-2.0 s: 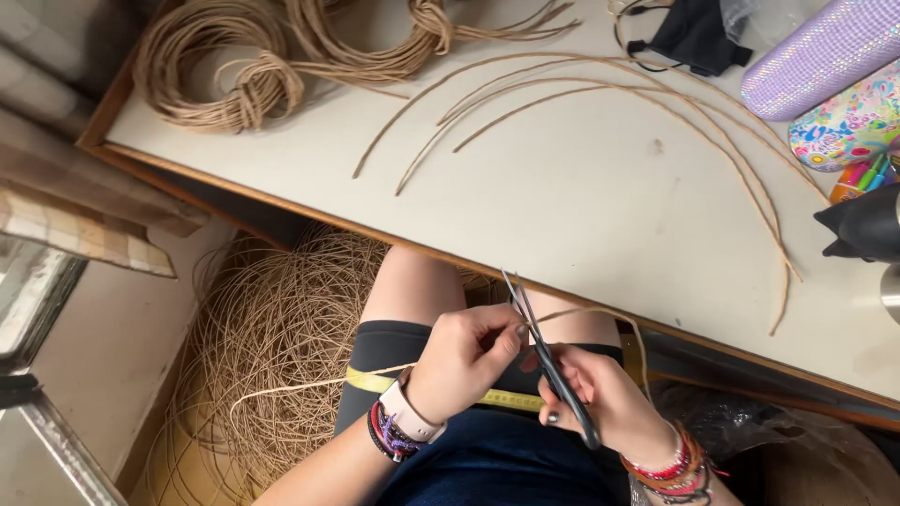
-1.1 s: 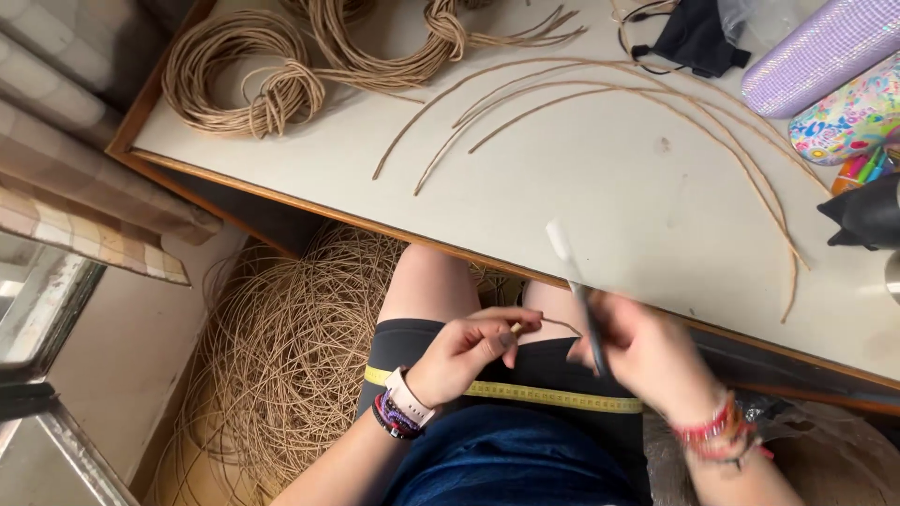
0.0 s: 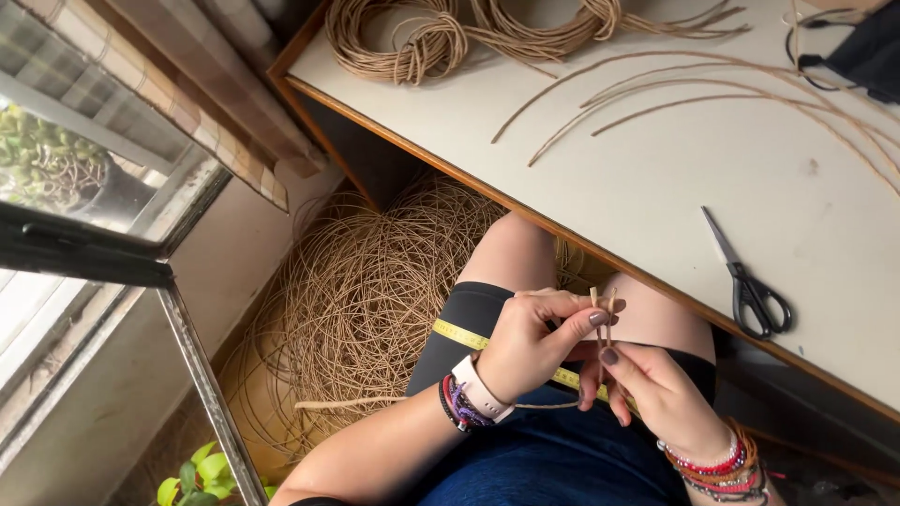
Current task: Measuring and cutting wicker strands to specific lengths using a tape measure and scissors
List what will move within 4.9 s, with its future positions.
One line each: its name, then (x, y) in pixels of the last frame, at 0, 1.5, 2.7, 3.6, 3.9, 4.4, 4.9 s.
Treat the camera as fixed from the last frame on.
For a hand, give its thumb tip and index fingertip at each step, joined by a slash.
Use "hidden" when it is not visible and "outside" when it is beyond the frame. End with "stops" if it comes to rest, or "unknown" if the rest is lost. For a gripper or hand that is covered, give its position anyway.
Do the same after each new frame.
bunch of long wicker strands: (600, 320) (617, 388) (617, 348) (632, 344) (613, 336) (639, 347) (610, 361)
left hand: (603, 312)/(617, 325) (634, 432)/(660, 337) (601, 356)/(626, 288) (612, 352)/(608, 344) (540, 319)/(532, 321) (610, 347)/(595, 344) (601, 370)/(605, 292)
right hand: (605, 351)/(570, 366) (683, 410)/(680, 420) (727, 404)/(708, 399) (726, 380)/(709, 387) (746, 381)/(726, 383) (706, 374)/(680, 365) (706, 392)/(687, 394)

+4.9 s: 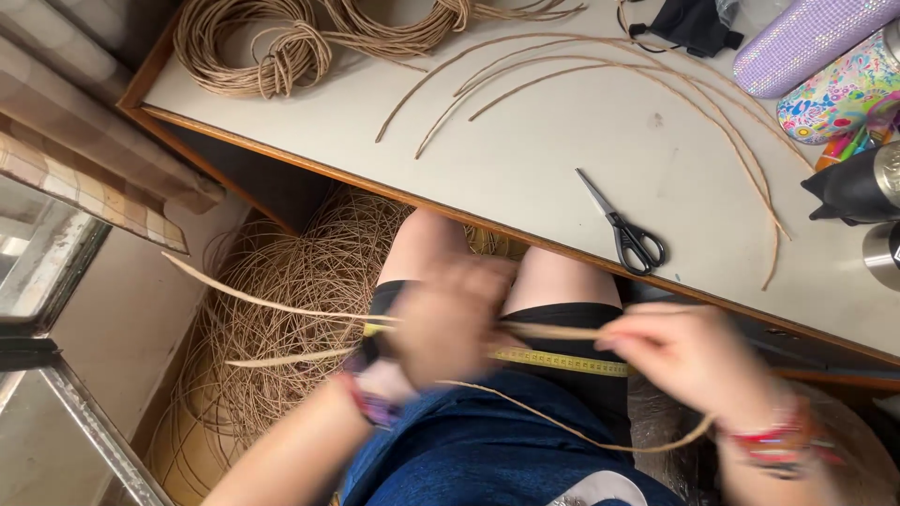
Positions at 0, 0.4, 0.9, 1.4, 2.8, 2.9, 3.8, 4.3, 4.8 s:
black-handled scissors: (619, 224) (619, 224) (619, 224) (619, 224) (619, 224) (619, 224) (619, 224) (624, 220) (620, 274)
bunch of long wicker strands: (527, 330) (528, 281) (548, 311) (575, 332) (538, 297) (533, 288) (516, 301) (551, 316) (455, 266)
left hand: (521, 341)/(511, 267) (403, 279)/(404, 284) (498, 247)/(488, 252) (574, 336)/(549, 338) (433, 303)/(439, 313) (440, 291)/(423, 304) (390, 292)/(388, 304) (554, 323)/(550, 333) (464, 265)/(472, 294)
right hand: (612, 338)/(598, 344) (729, 324)/(708, 327) (663, 336)/(649, 342) (603, 334)/(594, 342) (695, 321)/(676, 325) (678, 322)/(663, 327) (676, 339)/(662, 345) (640, 267)/(629, 255) (626, 283)/(600, 297)

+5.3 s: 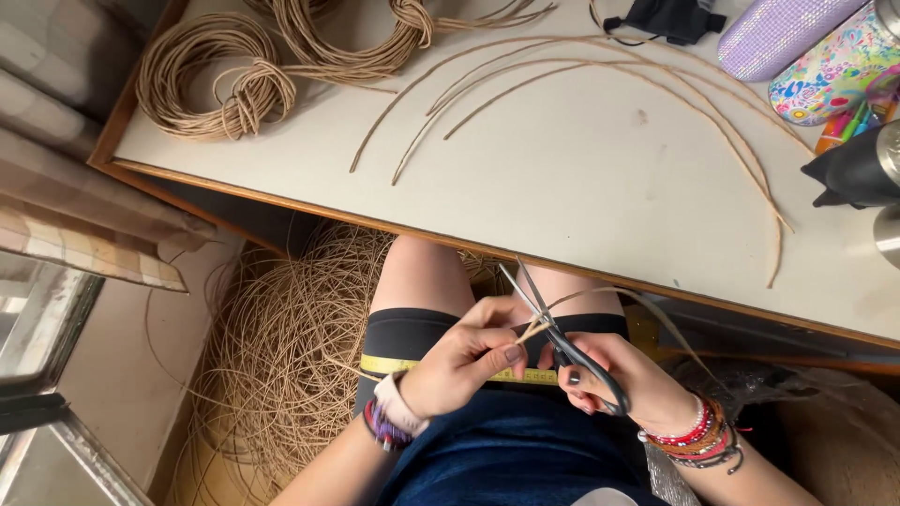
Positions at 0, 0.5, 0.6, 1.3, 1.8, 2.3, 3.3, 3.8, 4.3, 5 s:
black-handled scissors: (557, 339) (577, 337) (577, 333) (610, 203) stops
bunch of long wicker strands: (517, 340) (538, 343) (538, 339) (506, 236) (529, 259) (486, 291) (550, 332) (524, 345) (501, 288) (540, 348)
left hand: (513, 351)/(521, 377) (540, 353)/(542, 385) (537, 351)/(540, 383) (512, 253)/(536, 268) (528, 258)/(550, 279) (335, 235)/(356, 221) (554, 364)/(528, 358) (516, 354)/(498, 298) (397, 318)/(402, 304) (499, 344)/(505, 301)
right hand: (556, 371)/(551, 373) (595, 364)/(542, 379) (588, 358)/(551, 384) (581, 297)/(560, 318) (540, 311)/(545, 338) (640, 314)/(654, 337) (573, 360)/(591, 360) (606, 359)/(617, 363) (679, 346)/(684, 351) (610, 355)/(609, 352)

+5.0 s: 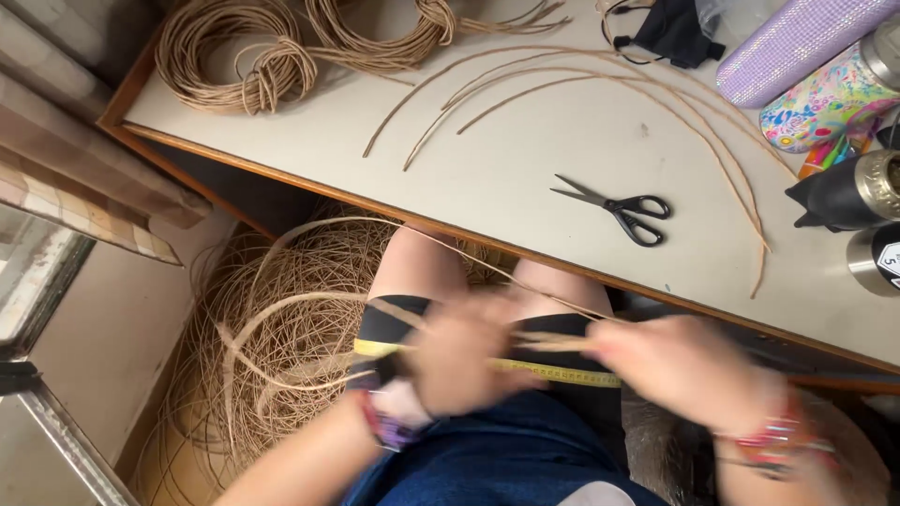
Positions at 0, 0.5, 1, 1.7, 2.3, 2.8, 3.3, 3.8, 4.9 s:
bunch of long wicker strands: (541, 340) (514, 308) (528, 302) (517, 313) (523, 332) (521, 304) (532, 304) (530, 323) (482, 280)
left hand: (502, 334)/(510, 293) (421, 318)/(417, 310) (412, 296)/(396, 299) (411, 317)/(415, 288) (460, 337)/(465, 318) (412, 305)/(411, 303) (431, 326)/(402, 350) (474, 331)/(475, 331) (479, 288)/(483, 311)
right hand: (609, 350)/(607, 348) (662, 351)/(668, 358) (712, 339)/(720, 349) (676, 355)/(676, 359) (634, 354)/(644, 358) (684, 341)/(693, 352) (673, 334)/(680, 346) (629, 351)/(634, 353) (644, 234)/(636, 197)

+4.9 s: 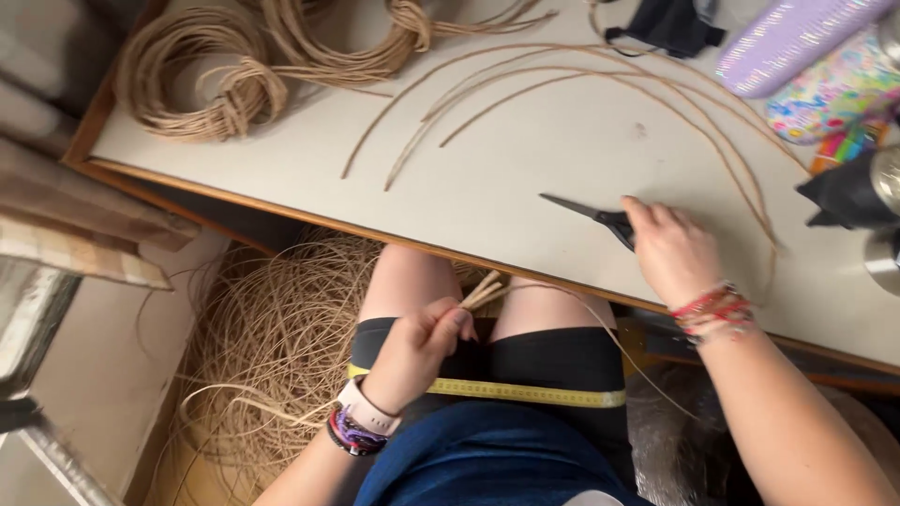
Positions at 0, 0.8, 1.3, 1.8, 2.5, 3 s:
black-handled scissors: (607, 219) (544, 373) (624, 246) (610, 241) stops
bunch of long wicker strands: (467, 304) (494, 371) (508, 338) (491, 258) (500, 283) (519, 372)
left hand: (464, 312)/(469, 336) (485, 385)/(492, 402) (498, 351)/(507, 383) (494, 270)/(515, 287) (463, 234)/(478, 233) (498, 387)/(502, 363)
right hand: (639, 238)/(628, 200) (550, 407)/(533, 398) (632, 283)/(642, 249) (548, 300)/(524, 307) (536, 322)/(532, 346) (567, 378)/(584, 388)

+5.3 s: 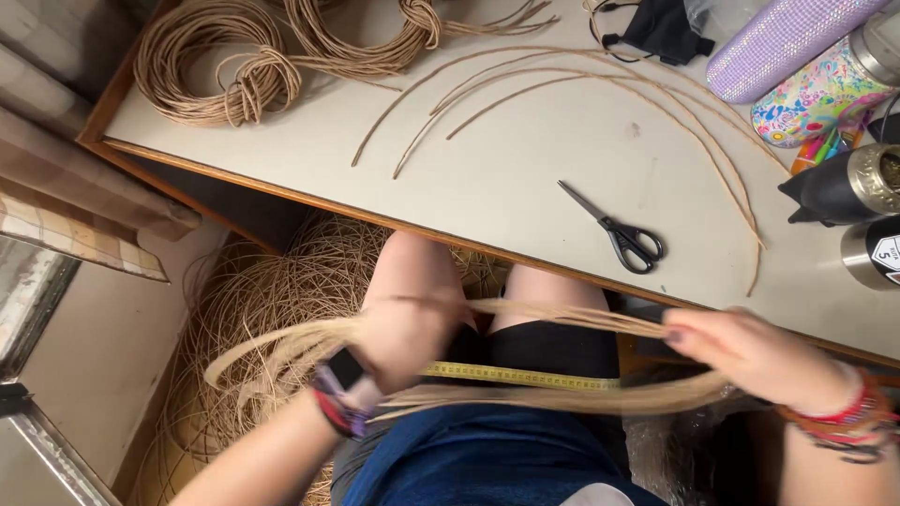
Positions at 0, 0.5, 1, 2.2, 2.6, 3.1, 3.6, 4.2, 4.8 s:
bunch of long wicker strands: (527, 311) (560, 345) (565, 359) (556, 344) (527, 293) (534, 308) (540, 314) (544, 326) (525, 345)
left hand: (449, 321)/(446, 325) (542, 354)/(519, 352) (568, 362)/(547, 344) (559, 364)/(541, 321) (397, 286)/(385, 289) (448, 312)/(453, 312) (475, 327)/(466, 332) (466, 328)/(476, 325) (489, 349)/(505, 299)
right hand: (674, 340)/(667, 337) (606, 353)/(623, 362) (584, 356)/(606, 362) (573, 343)/(593, 349) (693, 336)/(704, 346) (667, 340)/(683, 349) (632, 338)/(641, 346) (629, 347)/(639, 354) (588, 363)/(606, 375)

